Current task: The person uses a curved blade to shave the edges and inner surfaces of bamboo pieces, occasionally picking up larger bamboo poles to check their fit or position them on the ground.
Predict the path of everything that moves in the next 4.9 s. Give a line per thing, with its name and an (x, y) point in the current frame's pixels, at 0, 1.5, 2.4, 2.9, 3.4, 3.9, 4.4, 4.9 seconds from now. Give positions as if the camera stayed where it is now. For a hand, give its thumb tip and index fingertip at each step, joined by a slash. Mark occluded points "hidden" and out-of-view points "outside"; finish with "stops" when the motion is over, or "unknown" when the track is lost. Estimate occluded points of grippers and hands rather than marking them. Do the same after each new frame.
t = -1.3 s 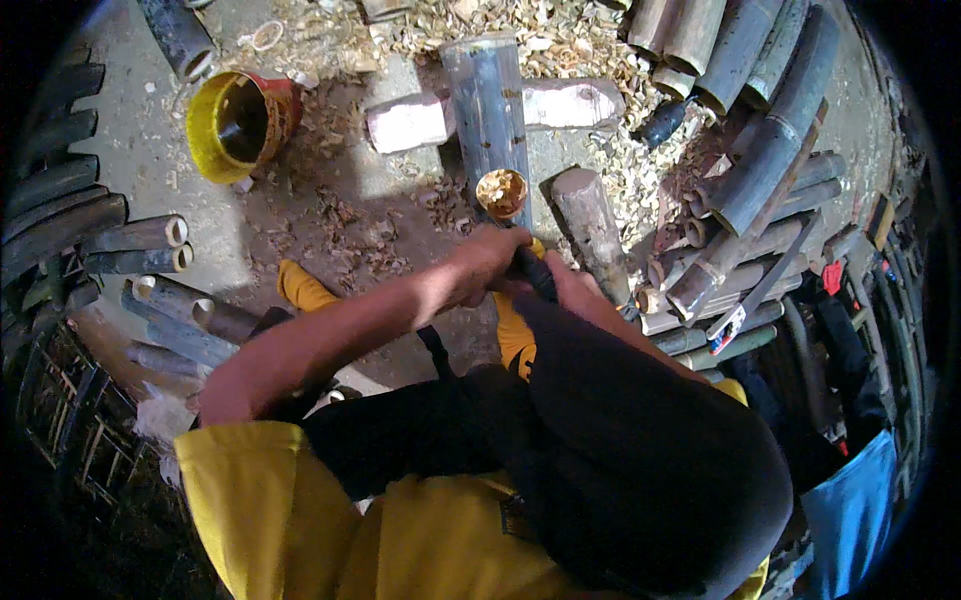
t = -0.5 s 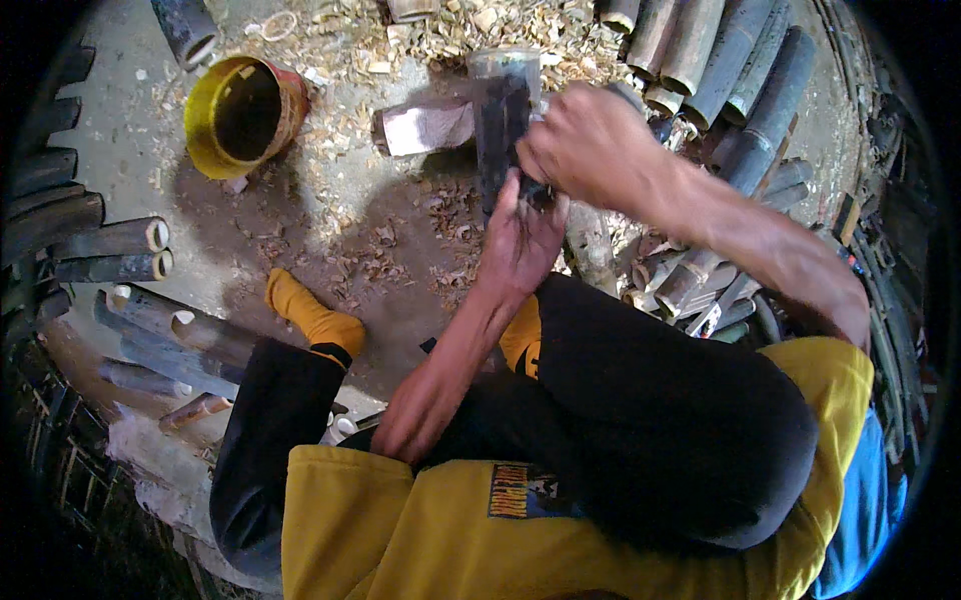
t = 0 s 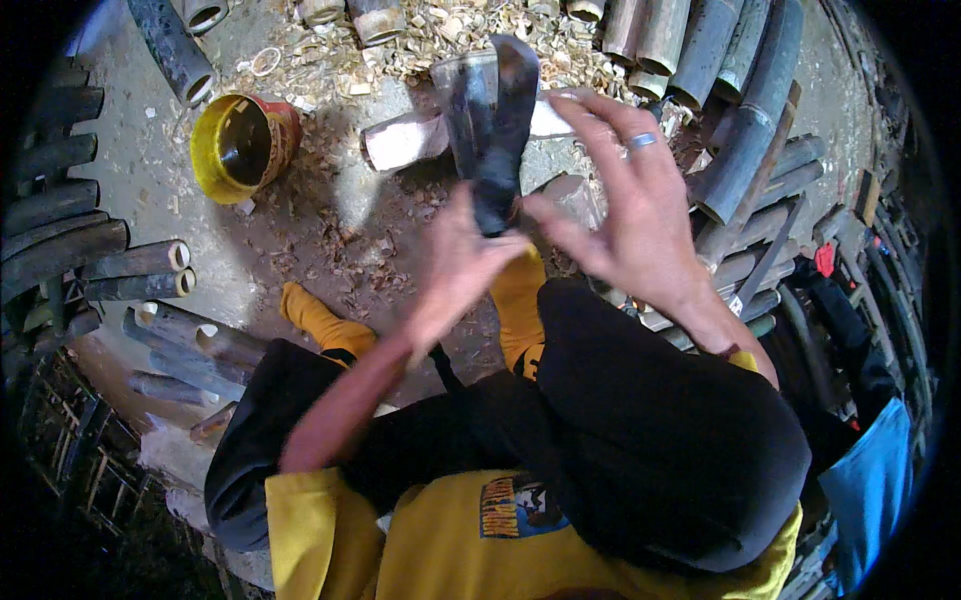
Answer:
curved blade with black wrapped handle: (503, 150) (498, 286) (446, 151) (496, 288) (435, 189) (419, 220) (439, 184) (578, 226)
left hand: (520, 243)/(496, 205) (504, 341)/(484, 323) (378, 168)/(384, 152) (506, 334)/(486, 319) (366, 215)/(374, 189) (385, 262)/(379, 229) (395, 210)/(394, 187) (588, 262)/(599, 229)
right hand: (527, 212)/(541, 144) (503, 305)/(479, 305) (433, 197)/(434, 146) (496, 301)/(489, 302) (429, 213)/(407, 174) (427, 241)/(392, 213) (472, 209)/(463, 145) (624, 263)/(600, 208)

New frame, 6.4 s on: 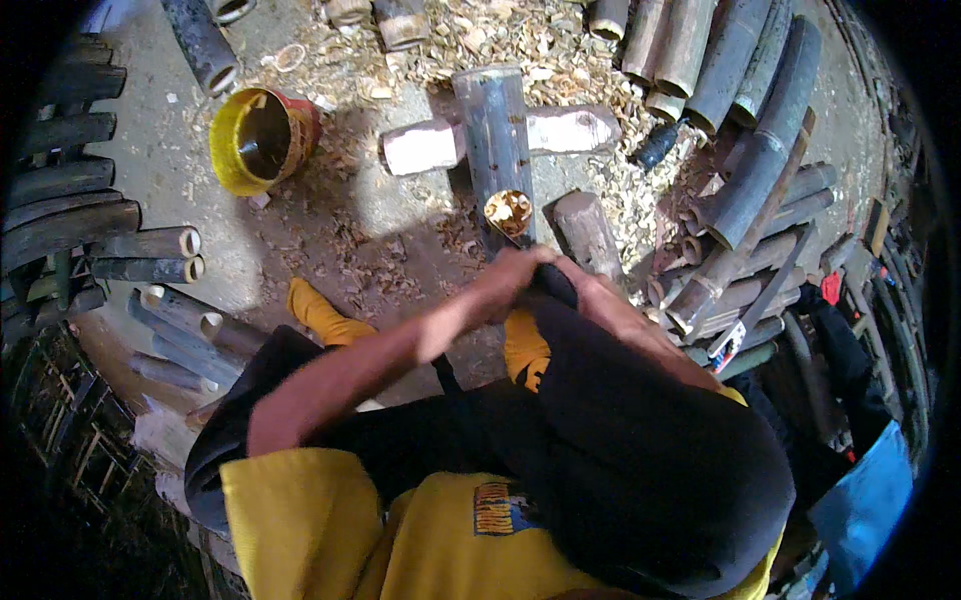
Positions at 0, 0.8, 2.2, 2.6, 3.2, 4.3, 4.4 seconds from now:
curved blade with black wrapped handle: (545, 274) (584, 72) stops
long grey-brown bamboo pole: (755, 237) (795, 225) (649, 311) (605, 79) outside outside outside
left hand: (550, 252)/(556, 273) (491, 250)/(488, 236) (799, 34)/outside unknown
right hand: (557, 314)/(553, 266) (724, 224)/(765, 218) (524, 268)/(558, 198) (522, 238)/(531, 164) (529, 230)/(526, 179) (658, 396)/(712, 351) (684, 421)/(750, 380)

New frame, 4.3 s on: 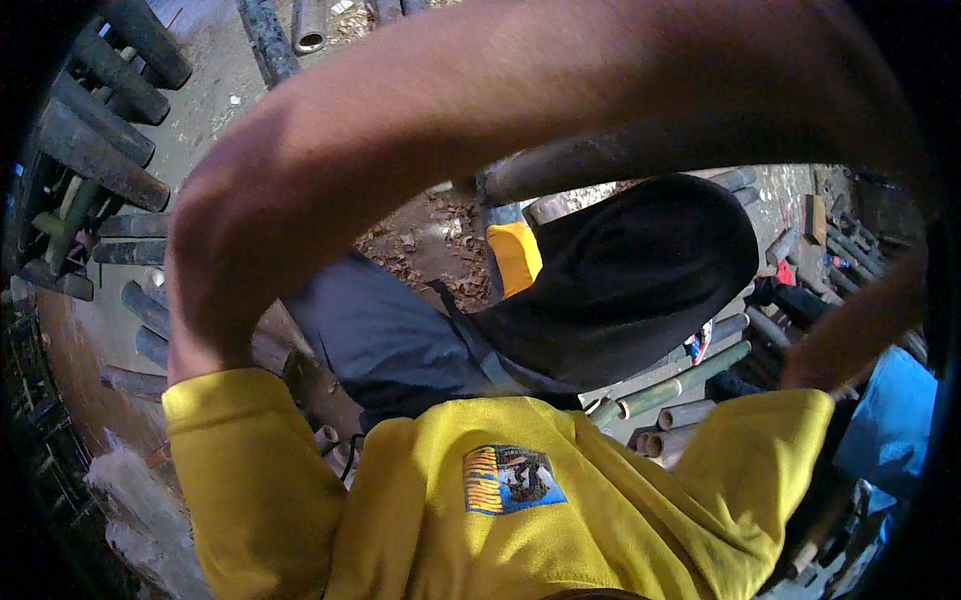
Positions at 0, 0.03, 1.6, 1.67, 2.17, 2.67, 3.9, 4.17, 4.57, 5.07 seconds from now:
long grey-brown bamboo pole: (676, 147) (664, 135) outside outside outside (350, 97) (593, 4) (694, 104) (665, 166) (651, 136)
right hand: (597, 165)/(598, 109) (615, 161)/(617, 104) (570, 268)/(583, 256) (550, 310)/(564, 298) (530, 377)/(533, 378) (514, 389)/(520, 386) (553, 380)/(560, 377) (649, 338)/(638, 329) (637, 118)/(576, 124) (655, 115)/(624, 77)

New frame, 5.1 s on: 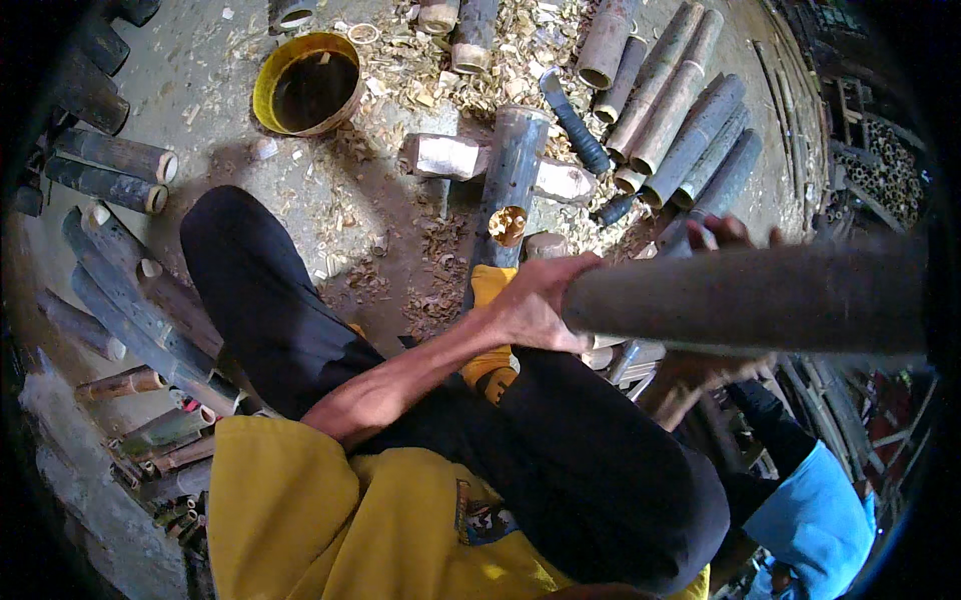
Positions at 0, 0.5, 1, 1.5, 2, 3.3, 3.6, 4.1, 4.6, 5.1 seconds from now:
curved blade with black wrapped handle: (574, 123) (574, 123) (574, 123) (574, 123) (574, 116) (405, 41) (627, 211) (569, 256) (522, 280) (569, 257)
long grey-brown bamboo pole: (743, 300) (691, 126) (735, 368) (705, 267) stops
long straight knife: (625, 360) (625, 360) (625, 360) (702, 338) (644, 335) stops
left hand: (589, 333)/(605, 268) (588, 280)/(612, 192) (477, 264)/(468, 261) (490, 260)/(490, 255) (476, 263)/(472, 256) (459, 245)/(454, 247) (566, 272)/(565, 248) (559, 242)/(571, 245) (519, 270)/(528, 286) (556, 244)/(574, 248)
right hand: (765, 297)/(759, 230) (535, 268)/(590, 220) (603, 368)/(606, 371) (633, 353)/(656, 351) (573, 148)/(588, 128) (413, 62)/(403, 20) (615, 266)/(609, 216) (603, 258)/(569, 236) (532, 323)/(530, 271) (597, 256)/(565, 244)

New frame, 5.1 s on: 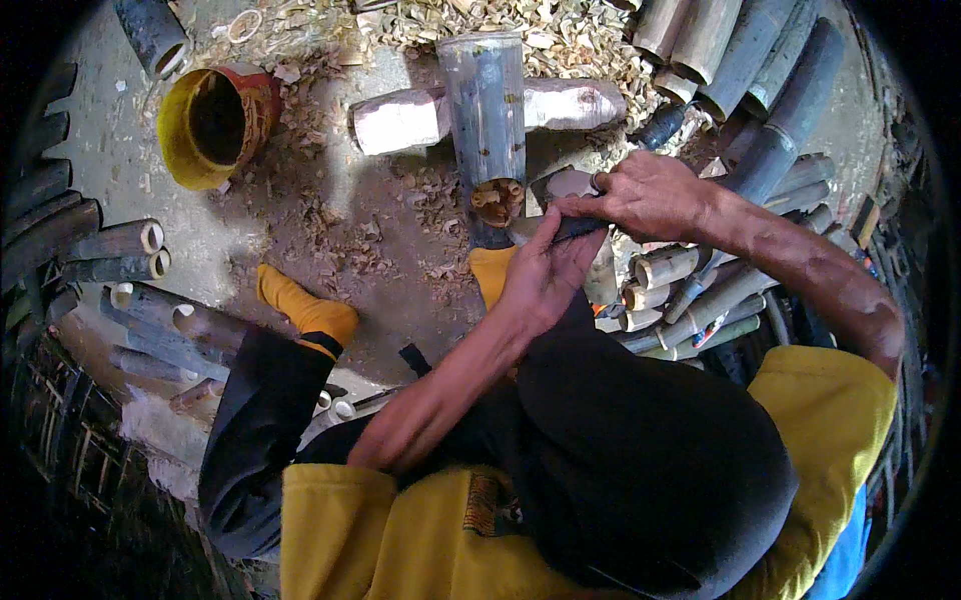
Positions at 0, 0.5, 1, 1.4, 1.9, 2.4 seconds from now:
curved blade with black wrapped handle: (568, 225) (549, 240) (403, 265) (390, 235) (393, 210) (386, 231)
left hand: (552, 203)/(582, 199) (534, 293)/(522, 235) (351, 291)/(363, 239) (341, 250)/(357, 218) (334, 224)/(348, 197) (357, 262)/(367, 232)
right hand: (614, 209)/(568, 197) (530, 283)/(520, 217) (412, 273)/(390, 235) (402, 263)/(382, 217) (399, 248)/(386, 194) (413, 263)/(391, 217)

